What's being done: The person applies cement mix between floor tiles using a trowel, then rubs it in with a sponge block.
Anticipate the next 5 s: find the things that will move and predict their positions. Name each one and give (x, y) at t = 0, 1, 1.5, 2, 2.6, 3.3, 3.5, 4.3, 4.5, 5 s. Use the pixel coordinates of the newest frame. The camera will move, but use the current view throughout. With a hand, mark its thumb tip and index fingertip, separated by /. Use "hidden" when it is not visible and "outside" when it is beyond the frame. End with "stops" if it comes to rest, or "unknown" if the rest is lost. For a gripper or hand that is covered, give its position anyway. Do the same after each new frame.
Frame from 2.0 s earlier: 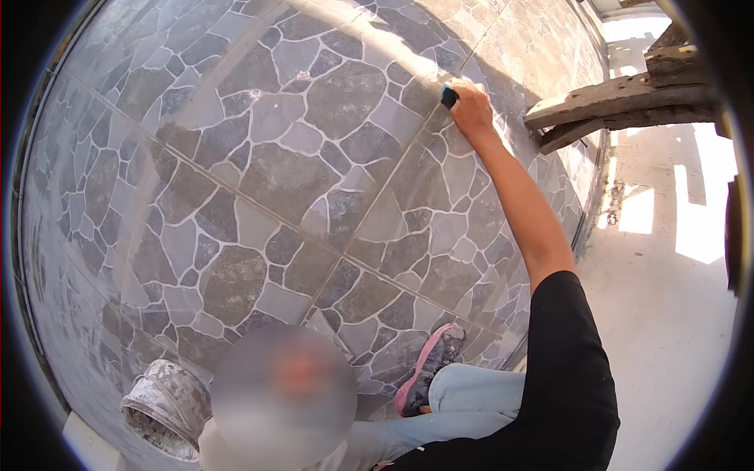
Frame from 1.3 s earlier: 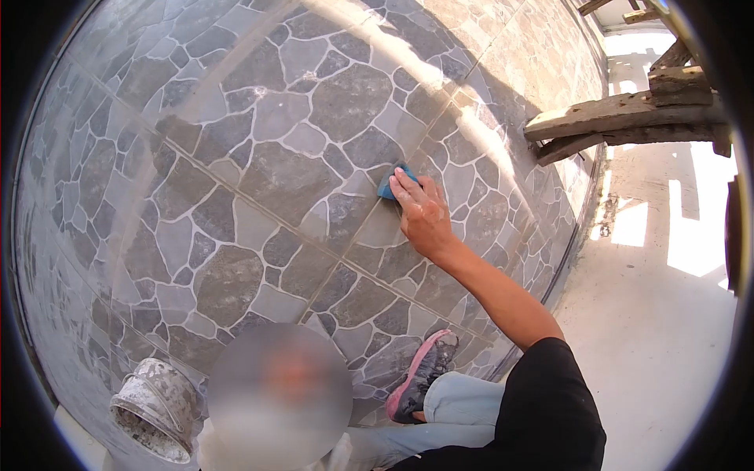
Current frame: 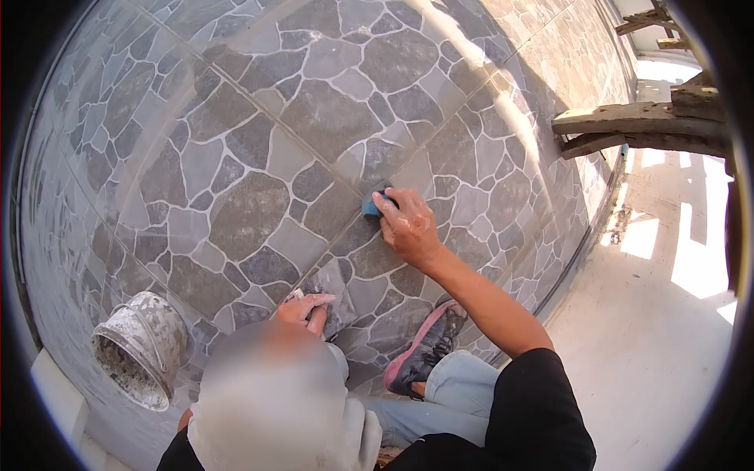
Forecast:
blue and dark gray sponge block: (376, 205) (397, 138) (395, 211) (354, 195) (362, 199) (266, 143) (383, 225) (400, 174) (485, 71) (484, 53)
flat metal trowel: (328, 296) (320, 307) (317, 308) (312, 307) (309, 307) (317, 305) (320, 306) (335, 306) (341, 314) (340, 311)
right hand: (399, 193)/(394, 175) (412, 157)/(407, 137) (414, 199)/(405, 192) (371, 205)/(348, 186) (385, 214)/(356, 209) (287, 157)/(265, 149) (407, 228)/(389, 215) (419, 182)/(404, 164) (484, 81)/(481, 69) (487, 62)/(484, 47)

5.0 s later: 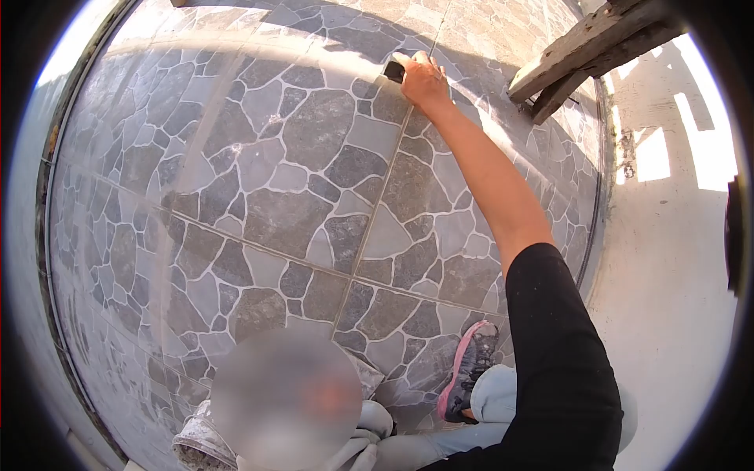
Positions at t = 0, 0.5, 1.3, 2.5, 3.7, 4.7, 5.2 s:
blue and dark gray sponge block: (395, 71) (396, 138) (357, 102) (255, 231) (396, 138) (409, 167) (223, 224)
flat metal trowel: (365, 374) (358, 364) (342, 372) hidden (235, 156) (268, 133) (138, 187)
left hand: (340, 382)/(347, 377) (340, 382)/(346, 377) (344, 388)/(348, 382) (343, 389)/(346, 380) (220, 154)/(225, 144) (253, 122)/(251, 109) (132, 197)/(124, 181)
right hand: (403, 78)/(392, 64) (407, 151)/(394, 137) (363, 121)/(355, 102) (268, 187)/(244, 181) (404, 142)/(399, 115) (410, 173)/(412, 140) (243, 226)/(220, 219)

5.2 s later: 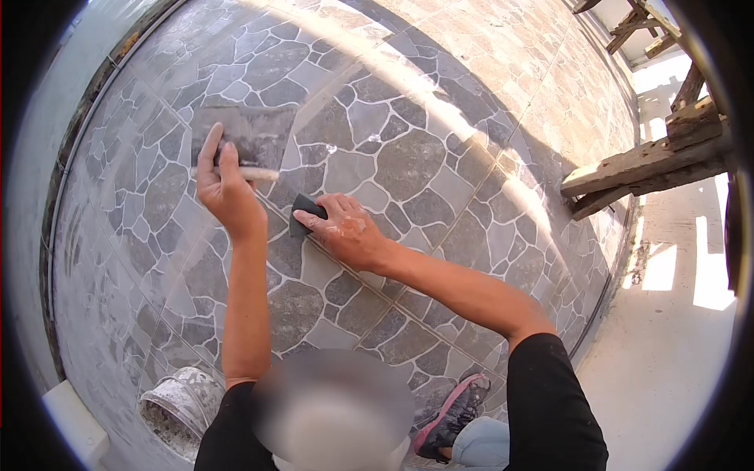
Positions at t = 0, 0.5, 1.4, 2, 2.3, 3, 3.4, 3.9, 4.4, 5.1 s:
blue and dark gray sponge block: (306, 214) (320, 212) (365, 142) (329, 155) (285, 186) (348, 143) (603, 253) (547, 353) (564, 347) (580, 342)
flat metal trowel: (245, 141) (287, 239) (353, 353) (352, 365) (353, 365) (356, 376) (360, 379) (385, 309) (515, 293) (569, 210)
left hand: (236, 148)/(231, 127) (344, 370)/(344, 352) (350, 384)/(353, 369) (351, 385)/(354, 370) (352, 385)/(356, 369) (347, 381)/(350, 368) (347, 378)/(352, 363) (376, 314)/(388, 292) (513, 282)/(517, 288) (572, 213)/(575, 219)
right hand: (324, 224)/(305, 208) (346, 196)/(329, 187) (381, 145)/(372, 129) (346, 153)/(336, 137) (311, 176)/(299, 160) (355, 158)/(345, 147) (606, 262)/(606, 237) (541, 361)/(555, 348) (561, 351)/(571, 342) (580, 343)/(585, 336)

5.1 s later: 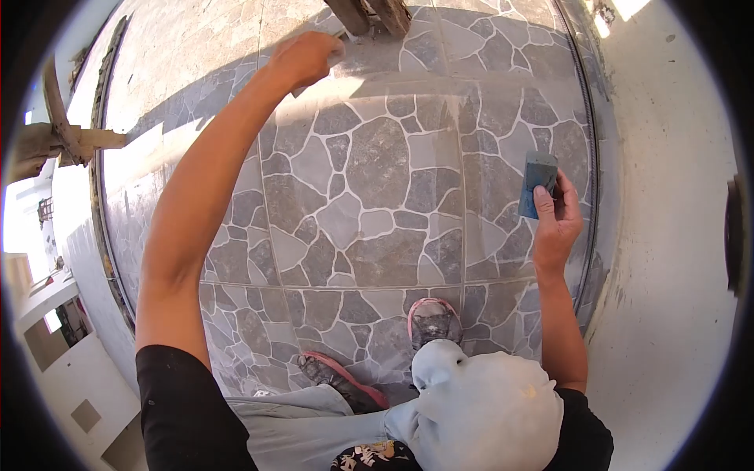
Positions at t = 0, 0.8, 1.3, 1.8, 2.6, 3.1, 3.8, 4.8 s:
blue and dark gray sponge block: (538, 185) (516, 184) (530, 174) (539, 179) (557, 193) (467, 269) (450, 94) (442, 61)
flat metal trowel: (320, 65) (357, 137) (404, 117) (413, 66) (443, 156) (302, 136) (142, 348) (149, 362)
left hand: (329, 62)/(351, 55) (352, 156)/(372, 152) (401, 130)/(410, 123) (423, 91)/(430, 86) (438, 143)/(457, 145) (278, 143)/(297, 139) (136, 347)/(136, 338) (144, 364)/(137, 358)
right hand: (537, 189)/(545, 168) (520, 187)/(528, 168) (531, 176)/(541, 158) (540, 183)/(551, 166) (560, 194)/(570, 178) (481, 276)/(466, 260) (461, 99)/(448, 85) (454, 72)/(442, 57)

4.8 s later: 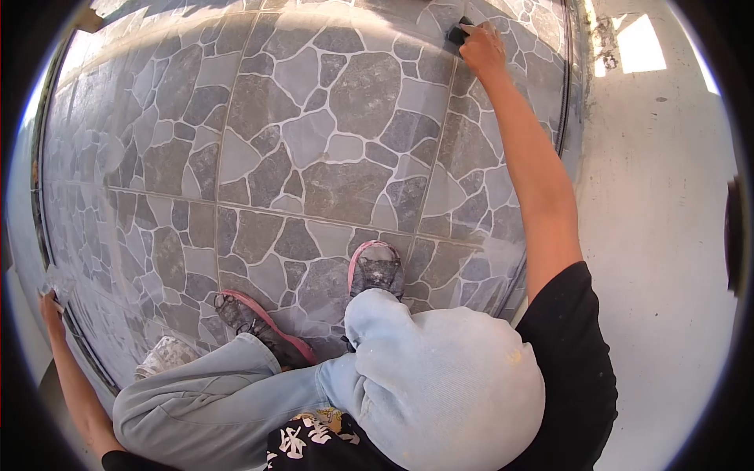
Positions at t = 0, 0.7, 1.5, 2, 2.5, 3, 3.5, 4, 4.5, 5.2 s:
blue and dark gray sponge block: (459, 32) (458, 21) (455, 78) (425, 185) (435, 71) (430, 147) (337, 112) (328, 134) (243, 186) (400, 119)
flat metal trowel: (54, 291) (55, 287) (53, 295) (57, 299) (50, 273) (48, 287) (113, 428) (221, 437) (168, 384) (86, 218)
white cement-stained bucket: (167, 358) (167, 358) (167, 358) (167, 358) (167, 358) (167, 358) (167, 358) (167, 358) (159, 357) (117, 110)
left hand: (50, 293)/(44, 285) (51, 294)/(46, 280) (44, 290)/(40, 275) (49, 288)/(46, 272) (43, 280)/(42, 267) (36, 291)/(37, 279) (101, 414)/(101, 407) (188, 426)/(207, 415) (161, 410)/(163, 394) (77, 182)/(89, 171)
right hand: (466, 44)/(460, 29) (465, 30)/(459, 18) (464, 76)/(451, 64) (441, 182)/(427, 168) (444, 85)/(433, 70) (440, 158)/(433, 141) (350, 122)/(329, 111) (340, 136)/(315, 125) (268, 181)/(244, 181) (404, 140)/(398, 123)

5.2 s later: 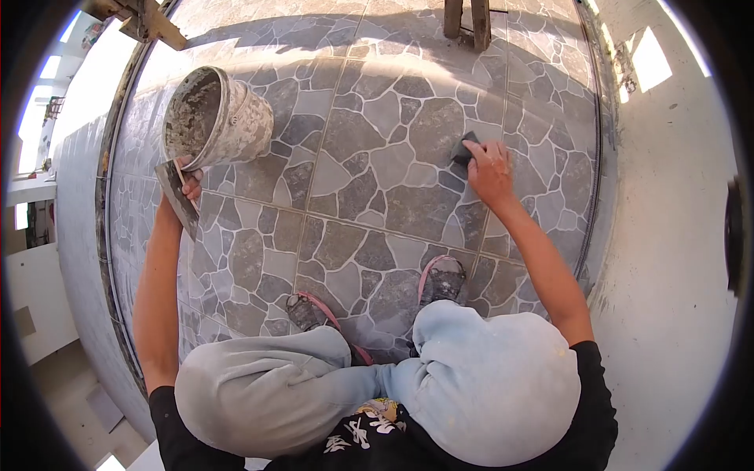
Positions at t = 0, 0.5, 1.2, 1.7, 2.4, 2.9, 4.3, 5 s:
blue and dark gray sponge block: (465, 150) (477, 159) (373, 227) (553, 212) (422, 239) (305, 173) (484, 79) (497, 72)
flat metal trowel: (178, 198) (205, 157) (236, 276) (323, 274) (315, 278) (309, 282) (320, 263) (319, 268)
white cement-stained bucket: (217, 119) (238, 104) stops
left hand: (176, 165)/(189, 159) (206, 127)/(214, 132) (257, 214)/(281, 252) (332, 252)/(336, 283) (336, 253)/(337, 279) (327, 261)/(332, 279) (325, 255)/(327, 273) (323, 249)/(327, 270)
right hand: (469, 167)/(464, 153) (482, 179)/(472, 161) (395, 244)/(385, 239) (560, 224)/(554, 189) (446, 238)/(426, 222) (320, 171)/(301, 169) (477, 84)/(475, 74) (498, 72)/(495, 62)

